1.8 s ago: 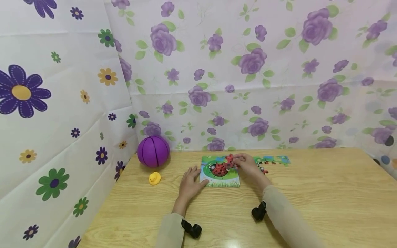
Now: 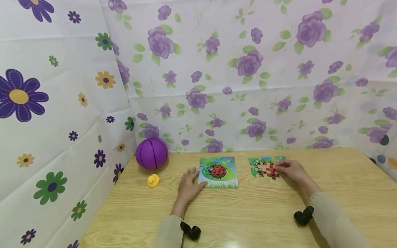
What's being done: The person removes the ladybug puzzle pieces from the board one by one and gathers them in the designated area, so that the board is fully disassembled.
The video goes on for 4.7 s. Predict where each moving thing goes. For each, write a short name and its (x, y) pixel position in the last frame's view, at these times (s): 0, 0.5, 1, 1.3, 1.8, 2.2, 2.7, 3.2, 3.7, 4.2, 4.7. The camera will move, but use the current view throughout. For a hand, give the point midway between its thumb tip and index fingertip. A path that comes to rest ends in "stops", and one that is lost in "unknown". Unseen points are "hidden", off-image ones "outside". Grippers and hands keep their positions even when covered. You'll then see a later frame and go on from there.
right hand: (271, 166) (270, 166) (270, 166) (271, 164) (260, 161) (236, 160) (226, 164) (226, 168) stops

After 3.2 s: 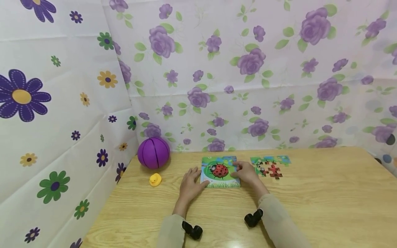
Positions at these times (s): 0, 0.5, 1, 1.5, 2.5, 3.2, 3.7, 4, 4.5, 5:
green and red edge puzzle piece: (232, 170) (232, 170) (232, 170) (232, 170) (232, 170) (230, 168) (230, 165) (228, 163) (232, 161) (252, 153)
right hand: (228, 167) (228, 168) (228, 167) (229, 167) (232, 167) (232, 167) (231, 165) (228, 163) (233, 155) (252, 149)

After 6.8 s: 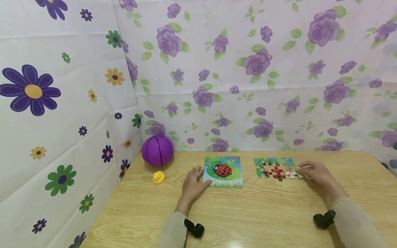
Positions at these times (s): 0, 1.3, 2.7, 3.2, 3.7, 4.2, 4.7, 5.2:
right hand: (292, 167) (294, 165) (222, 167) (215, 171) (211, 175) (210, 177) (210, 176) (212, 172)

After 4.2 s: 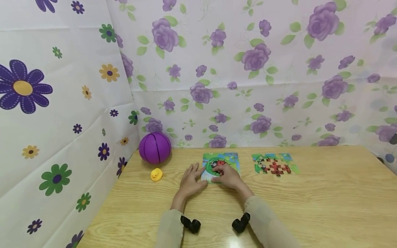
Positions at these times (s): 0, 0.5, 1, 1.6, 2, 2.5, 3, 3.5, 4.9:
white and green corner puzzle piece: (208, 176) (208, 176) (208, 175) (211, 171) (221, 167) (244, 167) (261, 173) (263, 178) (263, 180)
right hand: (209, 174) (209, 173) (210, 169) (212, 165) (224, 161) (245, 162) (260, 168) (262, 172) (262, 173)

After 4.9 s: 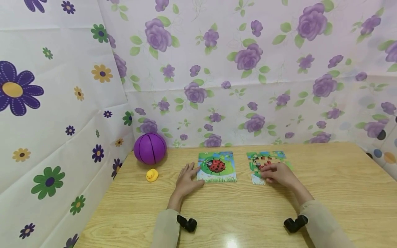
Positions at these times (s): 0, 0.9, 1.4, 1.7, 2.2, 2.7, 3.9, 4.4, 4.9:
white grass-edged puzzle piece: (217, 177) (217, 177) (217, 177) (217, 177) (215, 177) (216, 176) (233, 168) (262, 169) (273, 178)
right hand: (257, 171) (215, 168) (213, 173) (213, 173) (214, 173) (216, 171) (235, 162) (262, 163) (272, 170)

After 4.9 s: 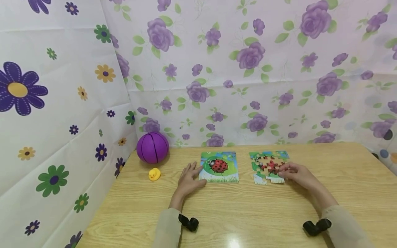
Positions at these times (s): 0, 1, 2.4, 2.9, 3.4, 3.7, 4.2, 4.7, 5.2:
green and white grassy corner puzzle piece: (233, 176) (233, 176) (233, 176) (233, 176) (233, 176) (233, 176) (232, 176) (232, 176) (253, 168)
right hand: (275, 170) (275, 174) (266, 170) (235, 167) (227, 170) (227, 171) (228, 174) (229, 170) (250, 160)

